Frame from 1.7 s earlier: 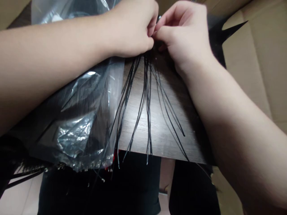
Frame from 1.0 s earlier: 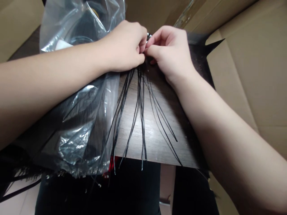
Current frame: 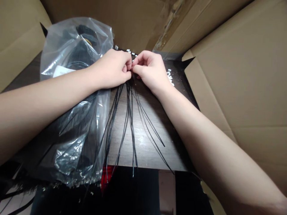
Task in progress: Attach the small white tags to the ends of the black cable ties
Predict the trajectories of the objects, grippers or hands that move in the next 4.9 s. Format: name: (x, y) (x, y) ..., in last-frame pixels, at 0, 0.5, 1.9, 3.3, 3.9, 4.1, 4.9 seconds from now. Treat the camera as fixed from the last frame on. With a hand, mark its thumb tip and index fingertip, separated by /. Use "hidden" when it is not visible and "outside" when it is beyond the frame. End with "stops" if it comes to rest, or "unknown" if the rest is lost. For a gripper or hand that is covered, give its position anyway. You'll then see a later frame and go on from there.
left hand: (128, 74)/(128, 74) (129, 72)/(129, 75) (129, 68)/(127, 69) (131, 68)/(131, 69) (130, 69)/(131, 70) (130, 69)/(130, 70) (128, 72)/(129, 72)

